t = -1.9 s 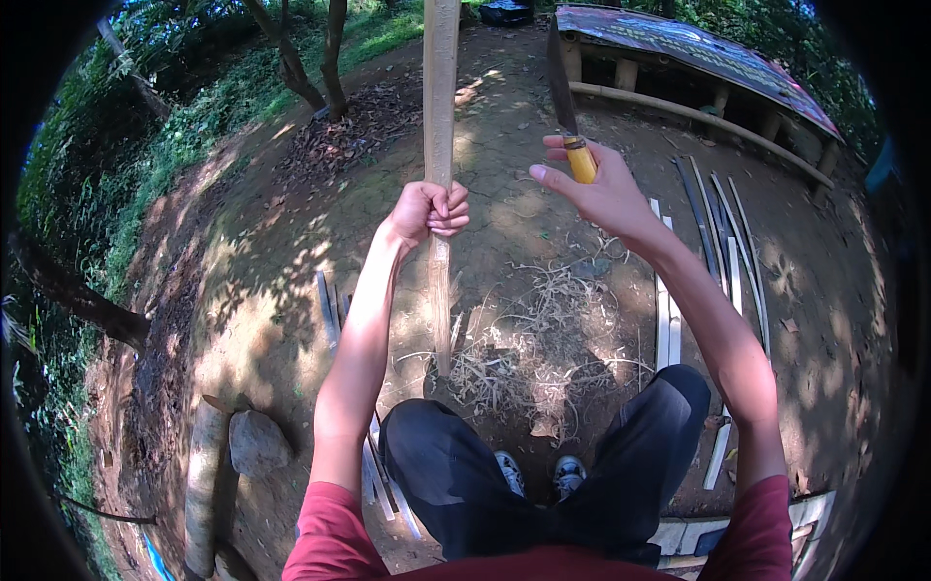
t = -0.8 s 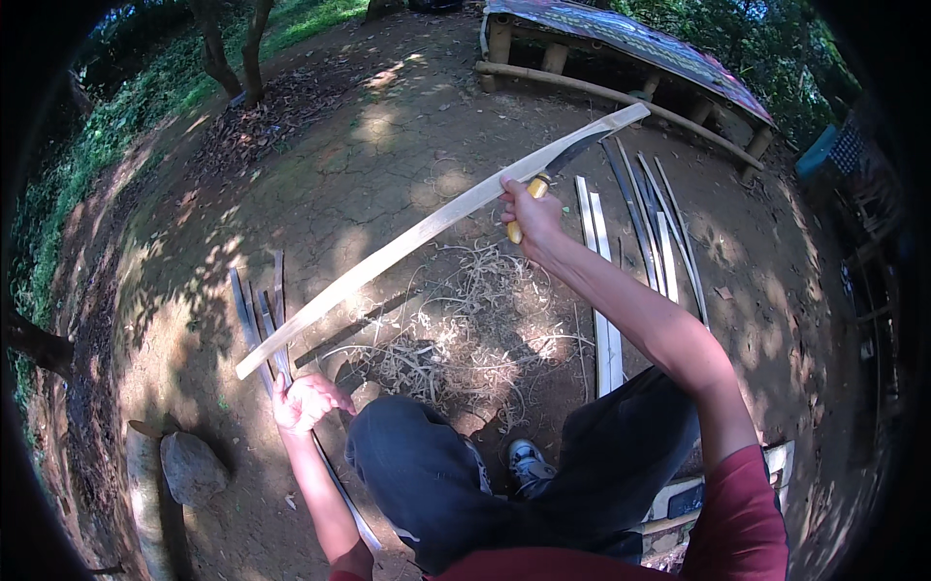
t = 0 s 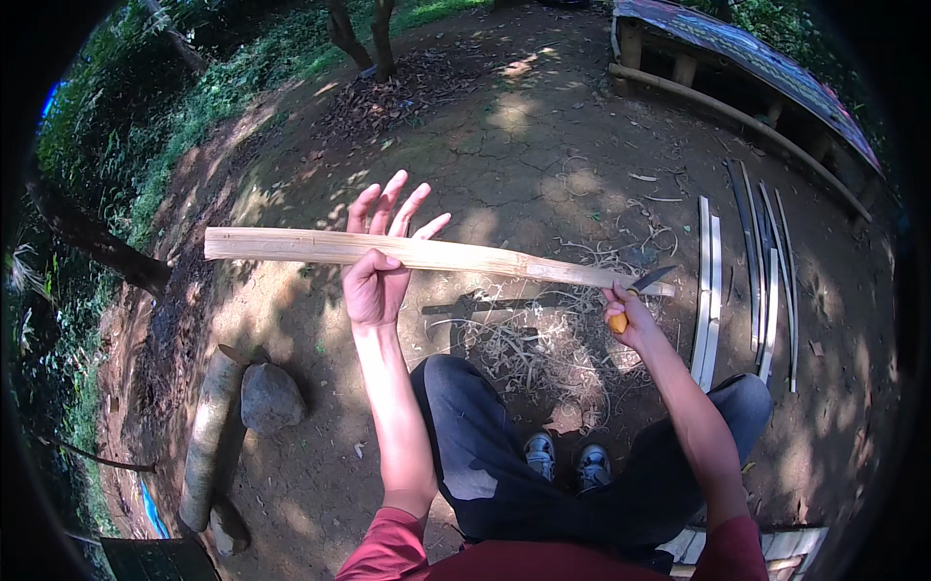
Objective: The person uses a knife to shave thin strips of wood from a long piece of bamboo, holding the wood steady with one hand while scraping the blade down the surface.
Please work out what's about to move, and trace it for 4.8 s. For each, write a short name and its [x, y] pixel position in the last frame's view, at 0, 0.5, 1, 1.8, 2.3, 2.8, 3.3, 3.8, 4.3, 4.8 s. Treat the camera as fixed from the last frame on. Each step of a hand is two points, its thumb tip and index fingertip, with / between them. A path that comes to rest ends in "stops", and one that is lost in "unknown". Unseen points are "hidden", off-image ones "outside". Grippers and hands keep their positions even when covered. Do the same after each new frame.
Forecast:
long pale bamboo strip: [458, 257] [436, 246] [469, 251] [516, 240] [573, 229] [575, 215] [599, 206] [588, 207] [584, 228] [542, 243]
knife with yellow handle: [634, 290] [613, 295] [608, 304] [570, 284] [551, 274] [567, 262] [566, 247] [559, 250] [569, 262] [529, 273]
left hand: [398, 263]/[378, 182] [411, 248]/[404, 159] [413, 222]/[400, 196] [337, 194]/[422, 197] [382, 133]/[482, 165] [376, 114]/[495, 146] [443, 79]/[533, 134] [434, 145]/[541, 158] [410, 182]/[521, 185] [338, 256]/[471, 222]
right hand: [619, 279]/[613, 285] [599, 291]/[590, 295] [599, 311]/[593, 316] [579, 322]/[580, 316] [570, 330]/[577, 308] [580, 321]/[587, 296] [575, 310]/[590, 286] [577, 315]/[591, 292] [578, 303]/[584, 297] [549, 327]/[560, 310]

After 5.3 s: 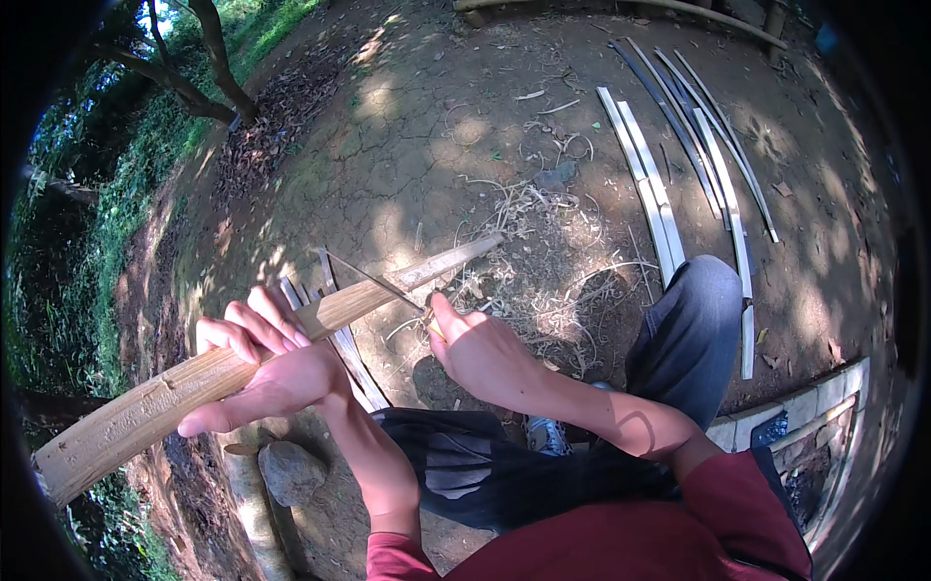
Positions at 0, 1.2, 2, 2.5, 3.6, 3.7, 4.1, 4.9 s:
long pale bamboo strip: [335, 309] [333, 309] [327, 310] [327, 310] [338, 311] [359, 306] [353, 281] [359, 280]
knife with yellow handle: [399, 293] [402, 291] [390, 287] [397, 281] [367, 298] [474, 262] [479, 262] [411, 266]
left hand: [188, 443]/[247, 347] [184, 435]/[239, 355] [176, 424]/[230, 345] [176, 421]/[230, 345] [189, 456]/[253, 351] [213, 478]/[279, 363] [178, 434]/[262, 328] [189, 426]/[259, 326]
right hand: [435, 333]/[442, 306] [438, 315]/[449, 293] [425, 326]/[434, 308] [430, 320]/[435, 299] [444, 333]/[453, 313] [492, 303]/[498, 288] [499, 296]/[510, 276] [462, 309]/[467, 275]

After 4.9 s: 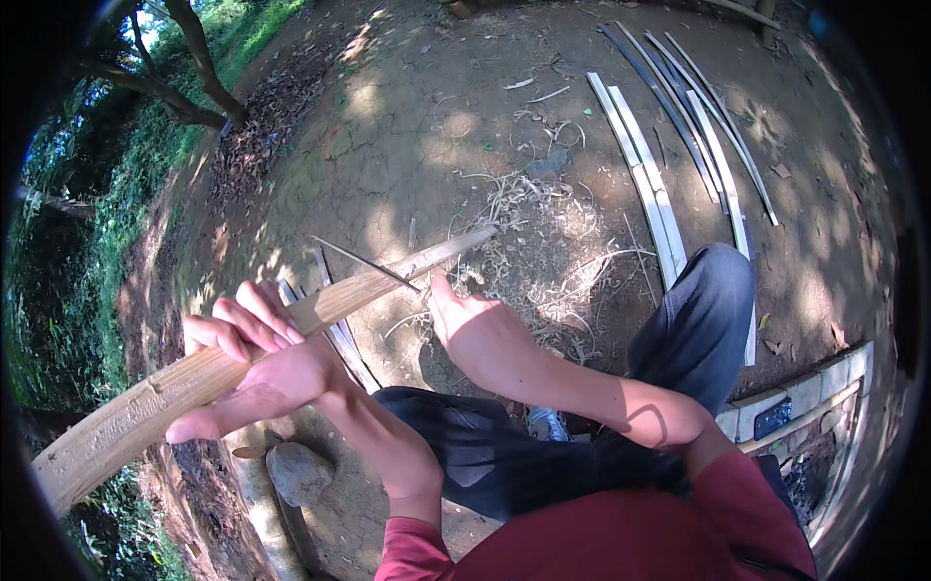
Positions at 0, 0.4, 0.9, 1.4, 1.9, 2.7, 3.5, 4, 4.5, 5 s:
long pale bamboo strip: [332, 302] [313, 324] [315, 336] [329, 321] [332, 312] [326, 317] [316, 330] [308, 340] stops
knife with yellow handle: [393, 276] [391, 285] [404, 289] [672, 259] [805, 488] [794, 516] [668, 349] [430, 293] [397, 297] [382, 302]
left hand: [182, 453]/[239, 355] [183, 467]/[231, 367] [192, 473]/[239, 373] [191, 477]/[227, 372] [194, 459]/[219, 372] [195, 461]/[212, 374] [182, 471]/[220, 370] [192, 481]/[230, 377] [202, 493]/[236, 384] [190, 467]/[227, 371]
right hand: [446, 316]/[450, 282] [451, 329]/[446, 288] [443, 322]/[449, 305] [682, 359]/[682, 368] unknown

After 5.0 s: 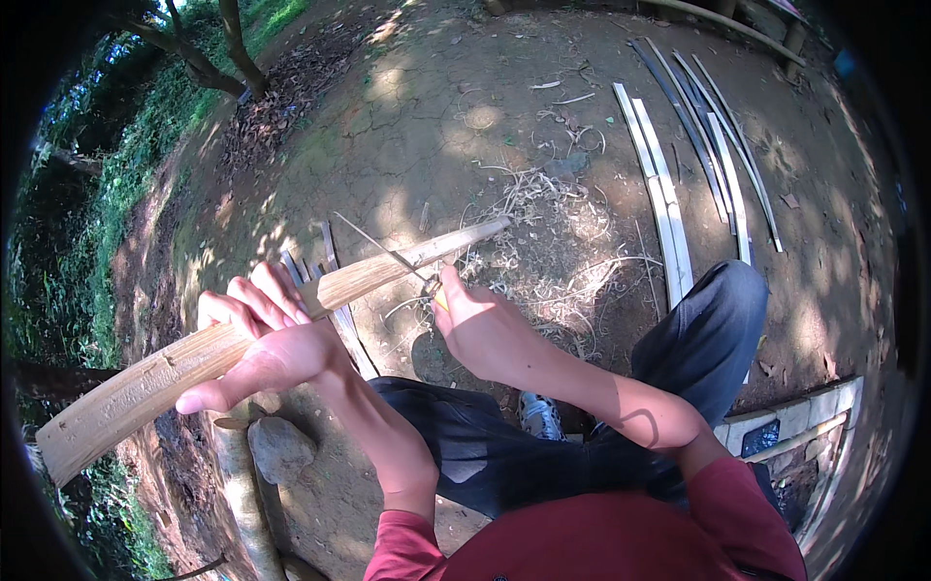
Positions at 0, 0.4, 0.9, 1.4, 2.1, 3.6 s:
long pale bamboo strip: [339, 288] [339, 289] [364, 281] [347, 288] [392, 255] [366, 279]
knife with yellow handle: [404, 264] [403, 269] [423, 262] [385, 284] [446, 247] [428, 263]
left hand: [179, 411]/[235, 311] [184, 409]/[244, 324] [182, 436]/[241, 335] [190, 431]/[251, 334] [210, 408]/[273, 304] [224, 412]/[286, 308]
right hand: [439, 306]/[452, 287] [441, 300]/[457, 284] [439, 318]/[449, 295] [442, 324]/[452, 306] [452, 304]/[462, 279] [470, 302]/[477, 280]

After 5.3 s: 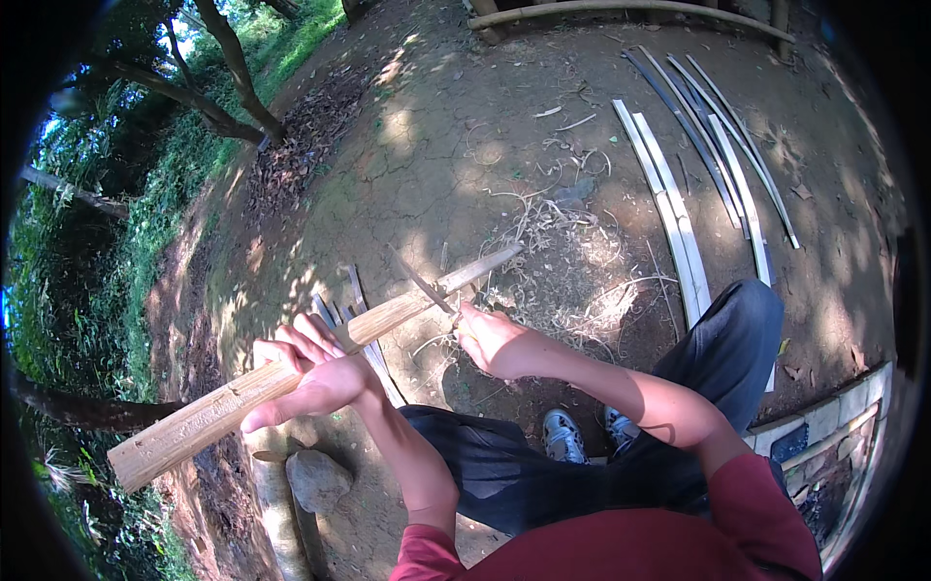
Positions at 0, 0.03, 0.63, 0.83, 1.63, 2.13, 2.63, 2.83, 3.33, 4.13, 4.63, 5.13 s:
long pale bamboo strip: [367, 325] [360, 326] [369, 319] [378, 316] [391, 318] [371, 305] [364, 303] [359, 296] [359, 305] [364, 291] [375, 298] [370, 310]
knife with yellow handle: [432, 295] [432, 293] [432, 293] [441, 297] [434, 316] [439, 288] [414, 302] [440, 269] [415, 302] [433, 287] [432, 284] [406, 296]
left hand: [243, 431]/[290, 360] [242, 435]/[290, 363] [241, 429]/[289, 368] [250, 424]/[296, 356] [234, 436]/[293, 359] [202, 398]/[262, 334] [205, 411]/[268, 325] [197, 380]/[259, 316] [201, 394]/[269, 319] [198, 384]/[271, 305] [209, 417]/[280, 327] [209, 422]/[273, 342]
right hand: [461, 331]/[463, 314] [457, 332]/[459, 317] [475, 329]/[474, 297] [464, 342]/[470, 319] [473, 364]/[480, 340] [478, 321]/[474, 292] [463, 343]/[461, 297] [473, 299]/[477, 283] [458, 347]/[464, 308] [469, 334]/[478, 308] [466, 331]/[477, 306] [449, 344]/[459, 309]

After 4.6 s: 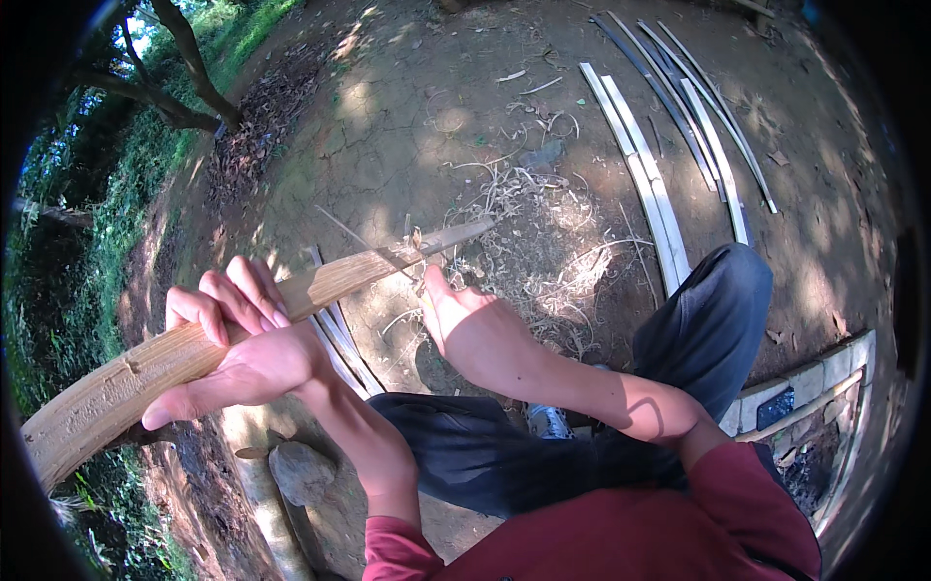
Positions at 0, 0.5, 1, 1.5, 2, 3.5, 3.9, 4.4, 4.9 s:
long pale bamboo strip: [320, 285] [319, 298] [326, 303] [334, 303] [321, 277] [355, 117] [370, 92] [378, 97] [347, 127]
knife with yellow handle: [390, 261] [361, 277] [386, 269] [400, 270] [413, 274] [454, 169] [457, 194] [441, 172] [456, 140]
left hand: [158, 441]/[219, 330] [163, 444]/[216, 346] [163, 446]/[224, 350] [174, 470]/[231, 369] [150, 412]/[213, 318] [157, 44]/[247, 77] outside/[287, 34] outside/[287, 19] [164, 43]/[252, 61]
right hand: [431, 310]/[441, 283] [413, 327]/[421, 287] [430, 314]/[436, 273] [457, 312]/[456, 279] [457, 326]/[469, 299] [471, 217]/[485, 210] [474, 227]/[486, 219] [469, 219]/[481, 210] [472, 191]/[483, 180]

